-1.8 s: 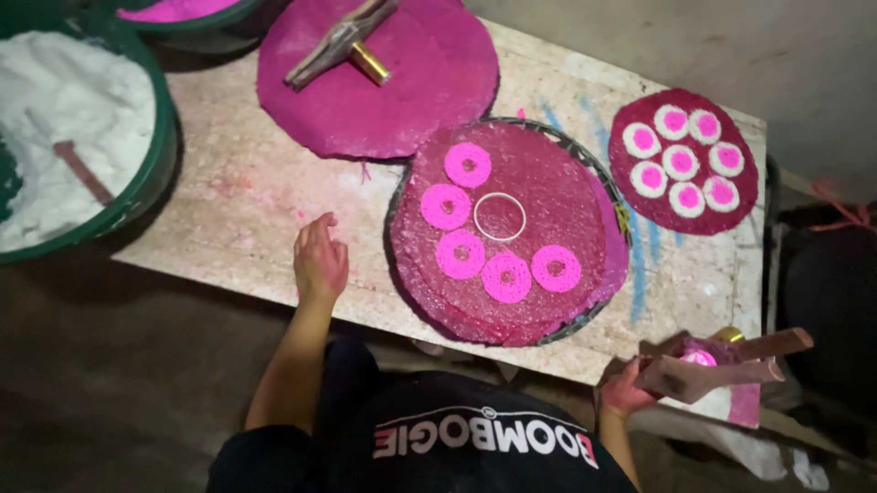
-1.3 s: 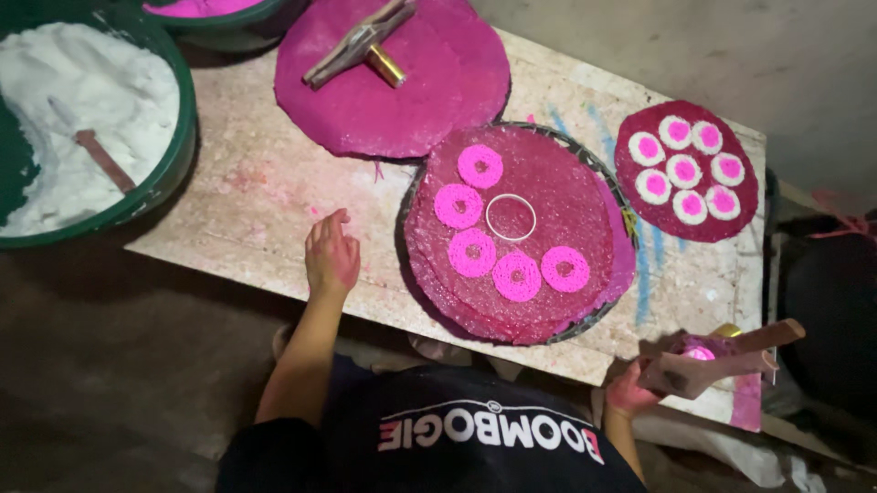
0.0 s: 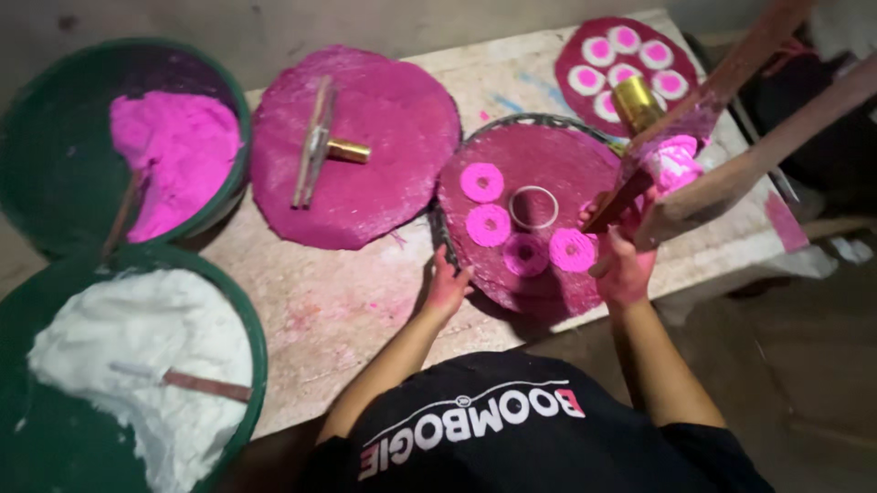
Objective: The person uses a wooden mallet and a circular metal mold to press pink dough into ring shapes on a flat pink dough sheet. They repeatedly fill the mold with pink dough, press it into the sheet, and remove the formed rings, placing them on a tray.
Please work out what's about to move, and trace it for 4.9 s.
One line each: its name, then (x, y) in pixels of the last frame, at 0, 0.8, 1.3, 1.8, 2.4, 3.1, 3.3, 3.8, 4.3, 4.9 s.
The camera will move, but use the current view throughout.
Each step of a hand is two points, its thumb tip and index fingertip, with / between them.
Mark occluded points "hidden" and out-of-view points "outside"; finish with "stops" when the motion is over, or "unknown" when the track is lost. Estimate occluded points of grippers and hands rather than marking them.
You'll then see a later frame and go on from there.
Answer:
wooden dough press with pink dough: (678, 178) (692, 213) (690, 182) (564, 245) (528, 204) (514, 204) (508, 199) (519, 210) (657, 181) (716, 203)
thin white ring mold: (533, 207) (533, 207) (508, 230) (497, 250) (497, 250) (497, 250) (497, 250) (497, 250) (498, 243) (569, 227)
round woven tray with dark pink mats: (537, 216) (533, 244) (507, 243) stops
left hand: (469, 270)/(445, 247) (432, 228)/(439, 201) (498, 256)/(502, 238) (452, 202)/(492, 171) (428, 187)/(433, 173) (419, 192)/(428, 184) (409, 176)/(421, 173) (426, 187)/(438, 183) (510, 268)/(490, 203) (571, 252)/(568, 194)
right hand: (610, 239)/(647, 183) (655, 272)/(648, 241) (678, 242)/(659, 206) (624, 245)/(593, 270) (566, 194)/(573, 240) (545, 202)/(560, 232) (537, 203)/(554, 224) (554, 211)/(571, 239) (716, 207)/(647, 218) (770, 237)/(691, 233)

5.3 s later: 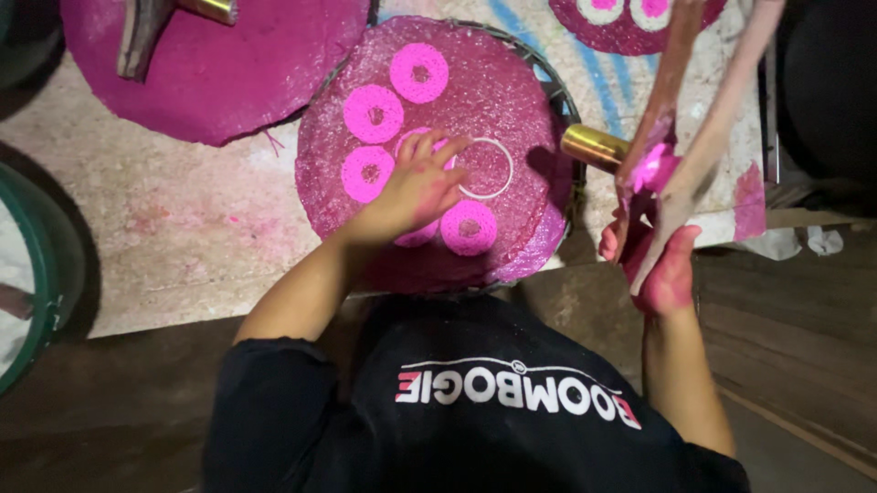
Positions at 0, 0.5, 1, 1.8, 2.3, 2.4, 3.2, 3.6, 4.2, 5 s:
wooden dough press with pink dough: (665, 171) (534, 156) (506, 150) (514, 136) (611, 85) (649, 100) (670, 151) (670, 151) (506, 344) outside
thin white ring mold: (482, 167) (482, 173) (482, 173) (482, 173) (488, 166) (492, 163) (479, 164) (475, 145) (476, 99) (476, 99)
left hand: (458, 194)/(460, 184) (390, 63)/(430, 87) (378, 84)/(407, 107) (401, 72)/(423, 92) (468, 173)/(479, 146) (468, 184)/(484, 159) (493, 197)/(476, 130) (494, 181)/(472, 104) (520, 322)/(524, 279) outside
right hand: (705, 234)/(625, 202) (568, 161)/(573, 215) (536, 162)/(554, 195) (547, 144)/(557, 160) (647, 121)/(618, 145) (677, 153)/(628, 168) (697, 202)/(633, 196) (697, 202)/(635, 197) (583, 329)/(589, 288) outside

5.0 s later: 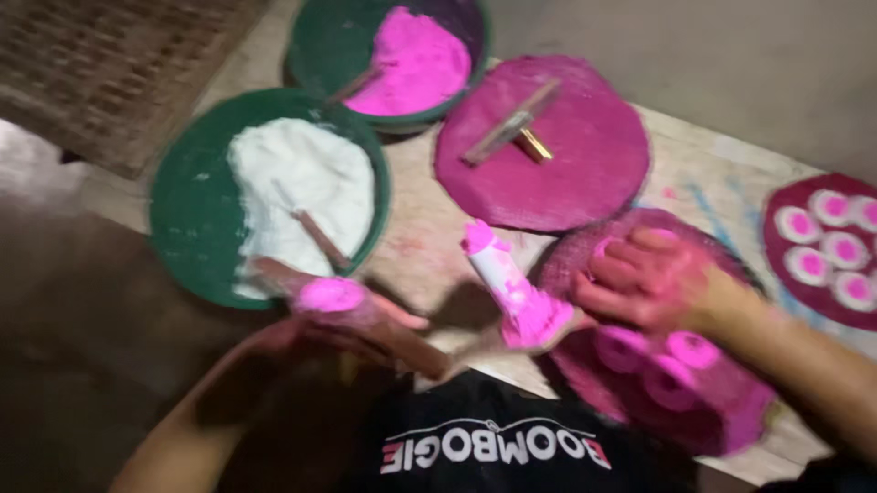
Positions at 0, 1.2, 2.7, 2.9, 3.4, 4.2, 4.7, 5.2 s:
wooden dough press with pink dough: (397, 318) (216, 214) (275, 166) (317, 186) (329, 190) (263, 143) (264, 132) (263, 153)
wooden-handled knife coated in pink dough: hidden (472, 64) (502, 172) (487, 169) (490, 177) (372, 220) (382, 207) (428, 77)
left hand: (415, 350)/(434, 332) (251, 227)/(249, 223) (311, 184)/(308, 164) (340, 201)/(342, 181) (348, 209)/(352, 185) (288, 150)/(240, 100) (291, 131)/(233, 90) (285, 189)/(286, 175)
right hand: (583, 303)/(575, 282) (391, 34)/(398, 37) (438, 159)/(407, 137) (398, 156)/(360, 141) (394, 173)/(373, 161) (370, 229)/(353, 197) (364, 211)/(353, 180) (385, 49)/(392, 21)

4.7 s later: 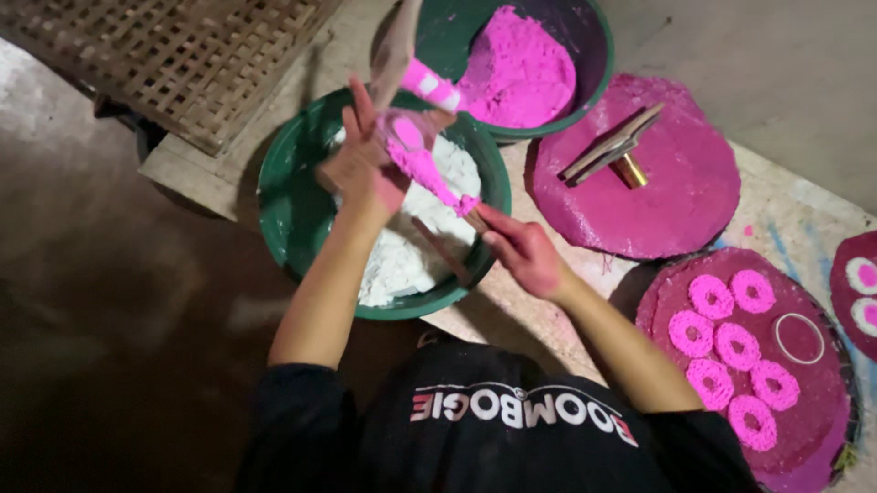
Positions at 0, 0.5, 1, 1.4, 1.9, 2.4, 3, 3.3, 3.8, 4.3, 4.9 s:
wooden dough press with pink dough: (391, 130) (384, 152) (492, 249) (559, 352) (768, 404) outside outside outside outside outside (800, 409)
thin white ring mold: (799, 338) (799, 338) (799, 338) (799, 338) (799, 338) (799, 338) (799, 338) (799, 338) (688, 420) (716, 405) (736, 406)
round woven tray with dark pink mats: (747, 363) (747, 363) (747, 363) (747, 363) (747, 363) (864, 439) (770, 390) (704, 361) (688, 342) stops
wooden-handled knife coated in pink dough: (459, 205) (533, 74) (496, 99) (496, 99) (496, 99) (496, 99) (496, 99) (496, 99) (496, 99) (496, 99) hidden
left hand: (419, 132)/(367, 80) (402, 193)/(403, 178) (487, 287)/(496, 248) (529, 357)/(573, 317) (613, 347)/(601, 286) (637, 370)/(625, 330) (639, 321)/(644, 293) (650, 259)/(661, 251) (706, 415)/(701, 395) (737, 405)/(727, 371) (719, 318)/(731, 317)
right hand: (488, 232)/(479, 196) (545, 57)/(550, 22) (610, 248)/(633, 163) (570, 381)/(577, 333) (719, 491)/(702, 463) outside outside outside outside outside (846, 439)/(812, 488)

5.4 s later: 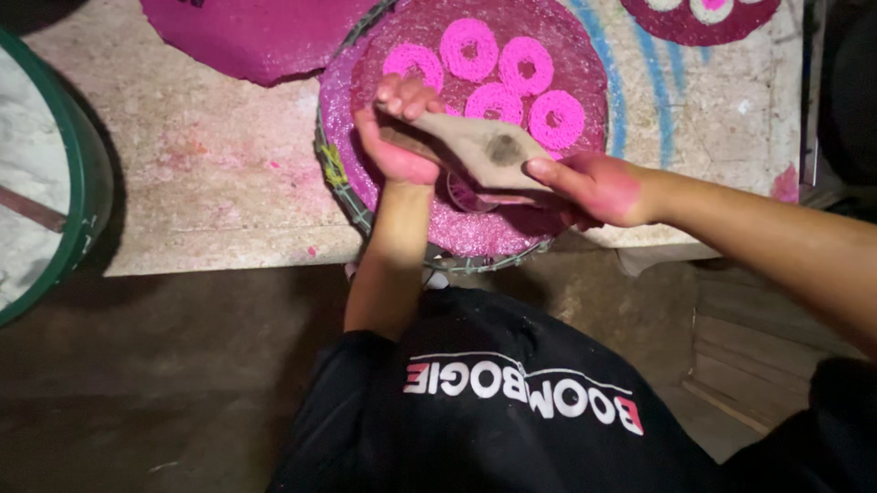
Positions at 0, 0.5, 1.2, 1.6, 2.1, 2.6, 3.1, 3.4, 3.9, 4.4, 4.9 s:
wooden dough press with pink dough: (493, 155) (482, 143) (557, 107) (654, 149) (680, 168) (627, 170) (428, 157) (392, 166) (400, 139) (435, 136) (495, 107)
thin white ring mold: (473, 186) (473, 186) (473, 186) (483, 189) (418, 181) (413, 201) (374, 211) stops
left hand: (366, 97)/(382, 105) (354, 75)/(369, 83) (456, 81)/(479, 76) (475, 224)/(481, 138) (425, 223)/(383, 120) (425, 231)/(385, 138) (235, 114)/(288, 123) (204, 142)/(257, 148) (231, 110)/(278, 121) (271, 105)/(314, 117) (396, 213)/(345, 161)
right hand: (533, 162)/(546, 211) (516, 163)/(509, 155) (602, 137)/(585, 139) (691, 202)/(620, 186) (712, 228)/(639, 193) (661, 219)/(599, 196) (476, 145)/(493, 184) (431, 161)/(449, 176) (441, 141)/(468, 146) (468, 133)/(485, 145) (544, 137)/(511, 139)

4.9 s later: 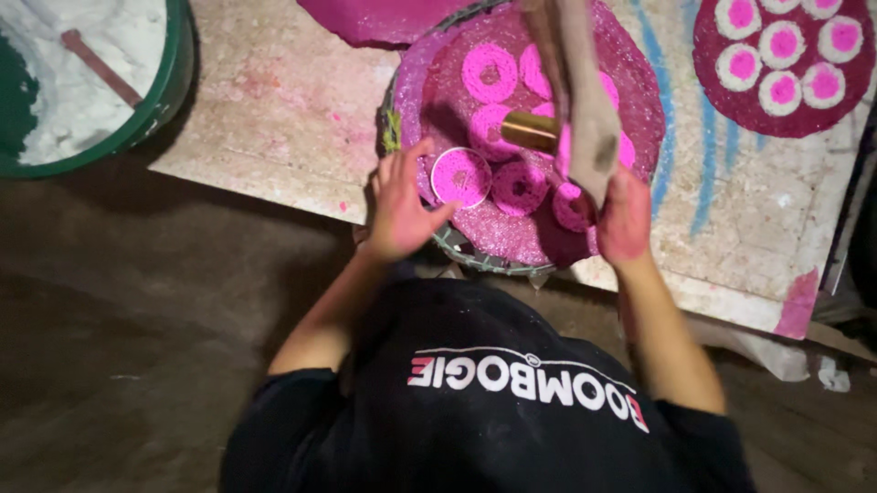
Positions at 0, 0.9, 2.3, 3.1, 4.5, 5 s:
wooden dough press with pink dough: (582, 134) (657, 197) outside outside hidden hidden
wooden dough press with brass nozzle and white dough: outside outside outside outside (518, 148) (529, 148)
thin white ring mold: (460, 178) (460, 182) (308, 132) (337, 150) stops
left hand: (454, 205)/(426, 144) (467, 208)/(452, 161) (330, 166)/(273, 89) (281, 110)/(278, 57) (454, 51)/(460, 82) (476, 131)/(470, 114)
right hand: (622, 173)/(585, 169) (679, 237)/(626, 237) outside outside (546, 173)/(559, 182) (563, 176)/(564, 193)

